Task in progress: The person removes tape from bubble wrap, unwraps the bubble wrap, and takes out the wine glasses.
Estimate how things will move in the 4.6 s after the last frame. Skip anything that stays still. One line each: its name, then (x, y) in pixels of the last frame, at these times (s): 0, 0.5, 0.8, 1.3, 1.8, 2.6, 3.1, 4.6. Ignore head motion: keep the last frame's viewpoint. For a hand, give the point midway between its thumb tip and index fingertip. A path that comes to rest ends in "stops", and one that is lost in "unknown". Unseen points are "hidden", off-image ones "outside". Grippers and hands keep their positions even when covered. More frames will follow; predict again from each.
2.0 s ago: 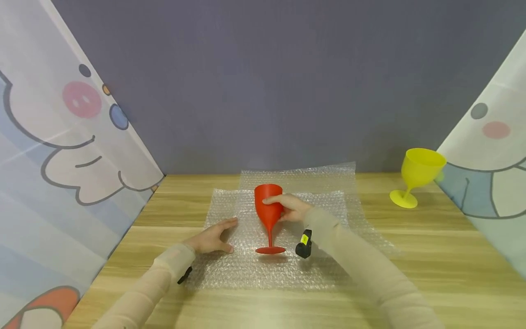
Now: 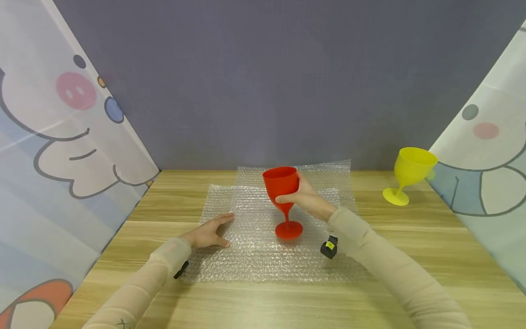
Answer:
red plastic wine glass: (284, 199) (294, 199) (302, 200) (320, 201) (332, 201) (347, 202) (356, 199) (409, 211)
right hand: (281, 187) (291, 186) (300, 187) (319, 188) (333, 187) (350, 189) (361, 186) (418, 199)

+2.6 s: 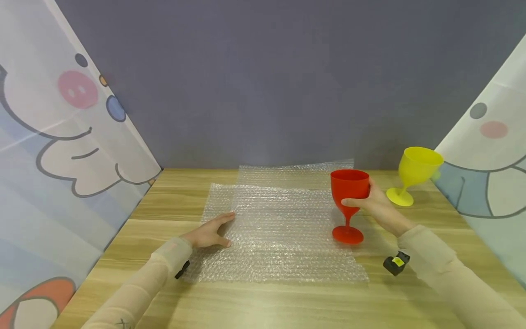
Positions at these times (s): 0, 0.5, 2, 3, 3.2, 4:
red plastic wine glass: (349, 203) (359, 200) (414, 212) (426, 209) (427, 206) (425, 203)
right hand: (353, 189) (364, 187) (423, 200) (439, 199) (440, 198) (437, 194)

